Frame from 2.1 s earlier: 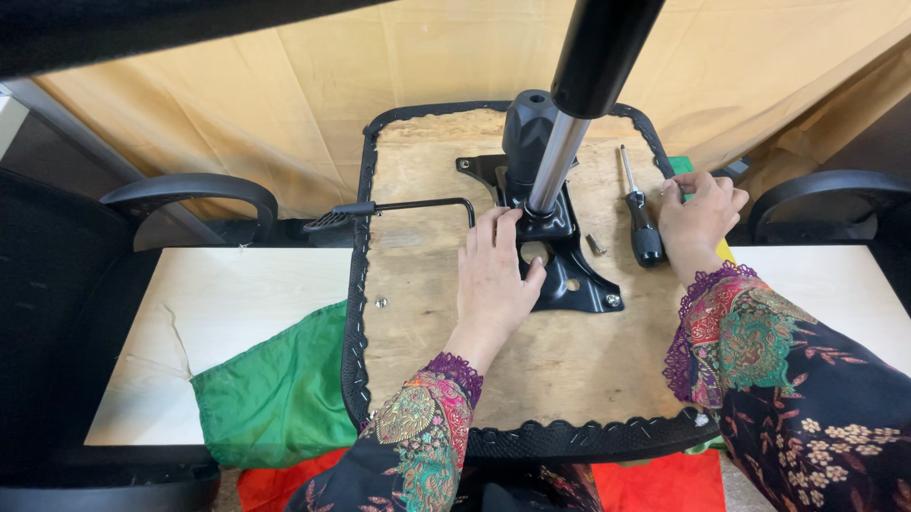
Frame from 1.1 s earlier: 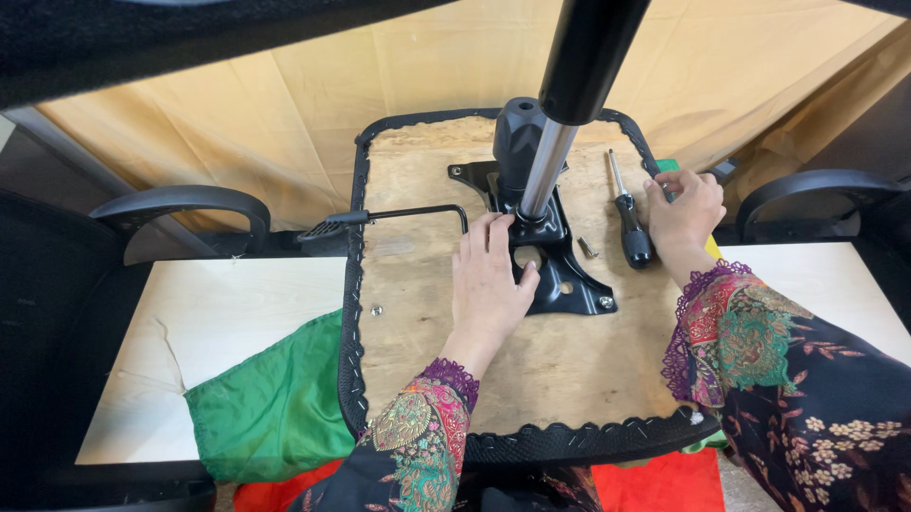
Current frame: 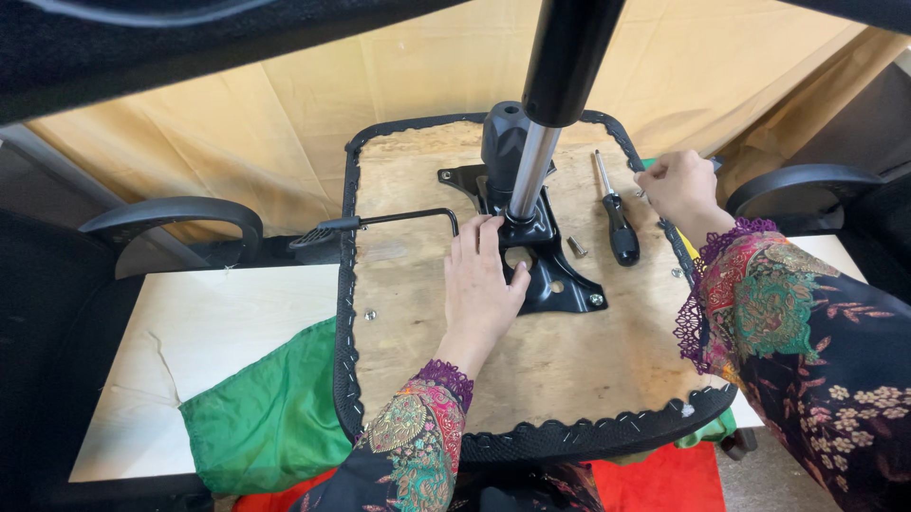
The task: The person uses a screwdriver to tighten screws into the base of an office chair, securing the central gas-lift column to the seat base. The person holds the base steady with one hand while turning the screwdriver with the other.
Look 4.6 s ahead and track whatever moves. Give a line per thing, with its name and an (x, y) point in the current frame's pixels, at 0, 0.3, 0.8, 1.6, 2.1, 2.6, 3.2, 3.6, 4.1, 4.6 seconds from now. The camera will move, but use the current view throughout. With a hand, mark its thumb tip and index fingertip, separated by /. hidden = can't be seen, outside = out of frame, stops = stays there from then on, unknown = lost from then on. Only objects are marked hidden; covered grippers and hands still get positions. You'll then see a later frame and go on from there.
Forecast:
small metal screw: (642, 195) (641, 195) (640, 193) (641, 194) (639, 191) (645, 193) (641, 188) (618, 159) (569, 228) (569, 234)
right hand: (642, 180)/(649, 179) (651, 185)/(636, 181) (650, 187)/(633, 185) (649, 181)/(656, 185) (658, 190)/(637, 188) (651, 175)/(659, 176) (656, 175)/(640, 172) (630, 167)/(625, 157) (579, 224)/(574, 221) (576, 229)/(573, 225)

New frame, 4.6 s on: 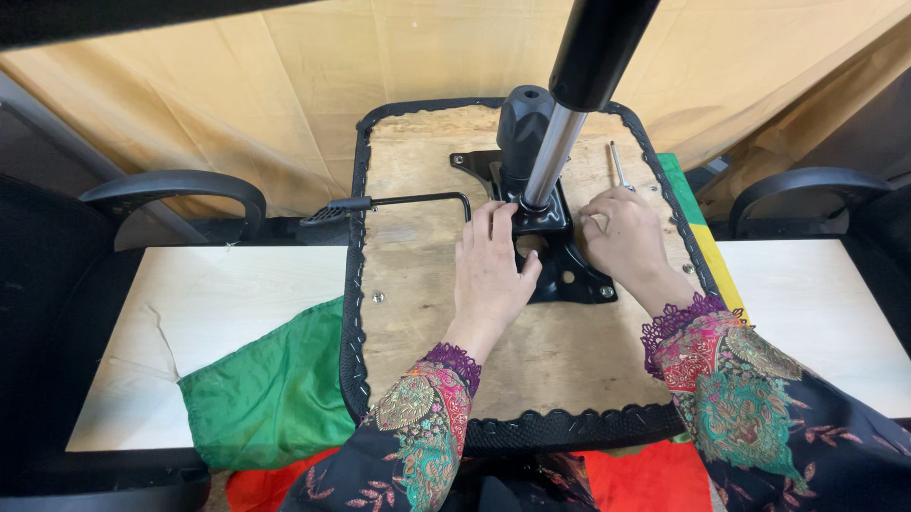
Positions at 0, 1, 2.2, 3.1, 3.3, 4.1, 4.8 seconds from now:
black-handled screwdriver: (622, 181) (633, 209) outside outside outside outside outside
left hand: (534, 255)/(513, 205) (530, 259)/(509, 206) (538, 283)/(499, 210) stops
right hand: (588, 220)/(586, 215) (616, 240)/(630, 206) (760, 142)/(787, 128) (773, 156)/(805, 121) (767, 156)/(800, 121) (764, 166)/(786, 116) (782, 146)/(775, 121)

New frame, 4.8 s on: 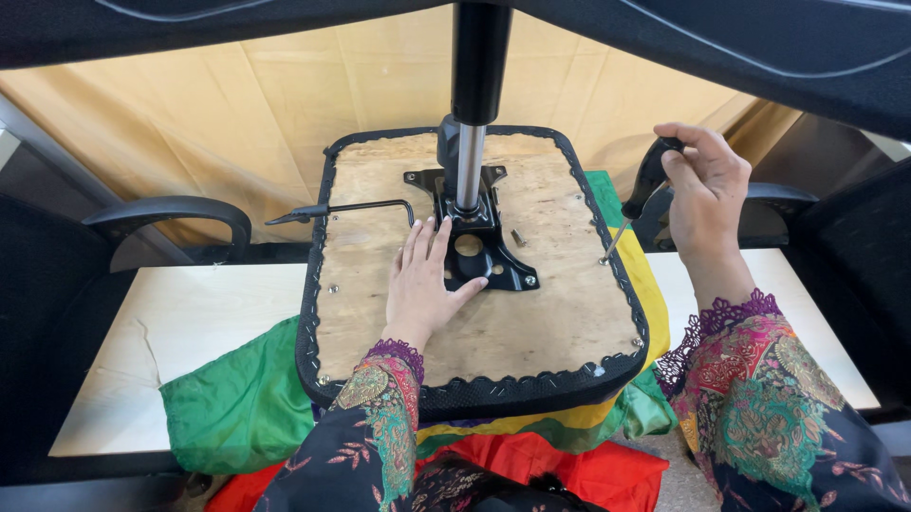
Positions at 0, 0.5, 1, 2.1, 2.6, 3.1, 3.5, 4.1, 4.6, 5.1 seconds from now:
black-handled screwdriver: (642, 193) (641, 195) (632, 196) stops
right hand: (664, 152)/(656, 132) (668, 151)/(652, 139) (641, 149)/(634, 137) (626, 154)/(627, 150) (626, 156)/(626, 153) (657, 149)/(634, 146) (636, 155)/(631, 143) (635, 151)/(638, 138) (618, 158)/(633, 146) (644, 158)/(638, 150)

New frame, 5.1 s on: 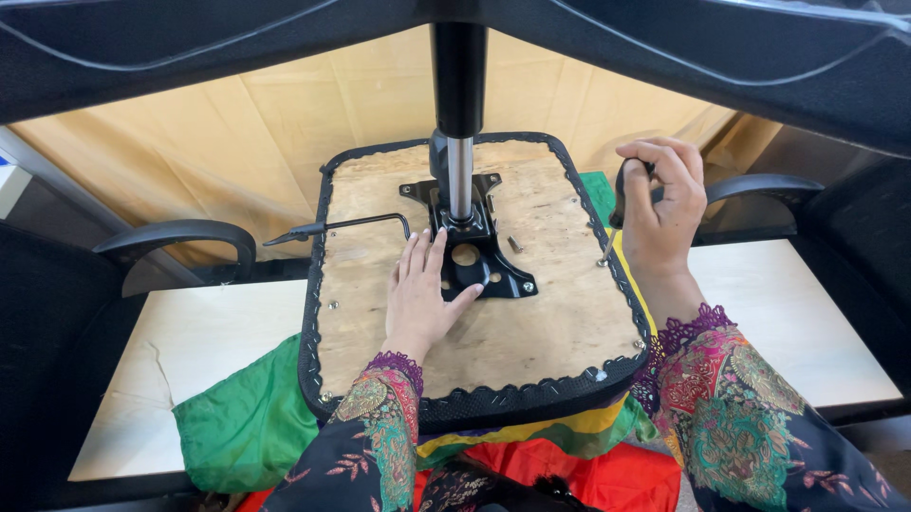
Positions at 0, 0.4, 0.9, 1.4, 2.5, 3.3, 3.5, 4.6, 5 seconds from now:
right hand: (629, 163)/(622, 156) (630, 161)/(619, 151) (614, 167)/(610, 153) (610, 165)/(606, 156) (620, 166)/(621, 160) (638, 163)/(621, 154) (641, 163)/(632, 154) (633, 164)/(629, 155) (623, 166)/(628, 155)

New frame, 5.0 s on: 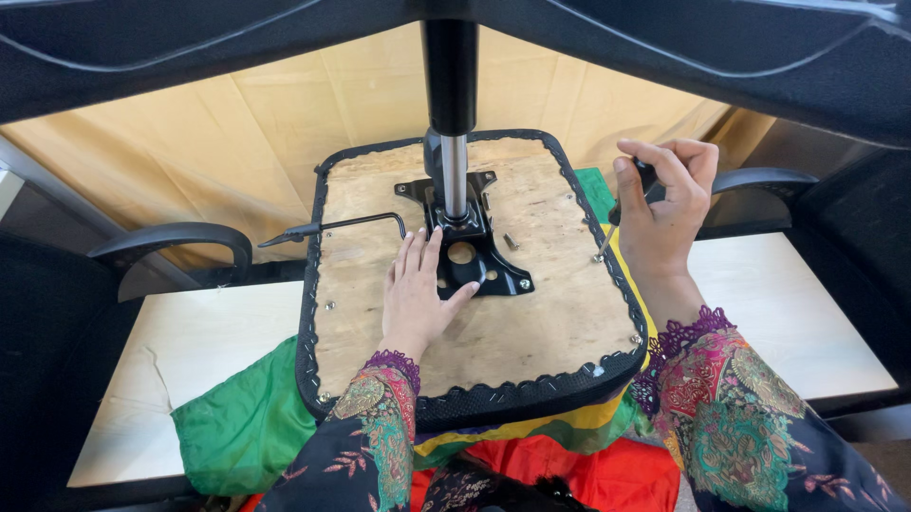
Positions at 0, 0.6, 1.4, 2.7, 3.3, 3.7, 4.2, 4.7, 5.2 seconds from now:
right hand: (620, 161)/(624, 150) (609, 162)/(618, 154) (612, 161)/(607, 149) (632, 165)/(616, 153) (633, 163)/(617, 150) (606, 162)/(605, 152) (605, 163)/(610, 155) (619, 163)/(615, 150) (623, 163)/(606, 150)

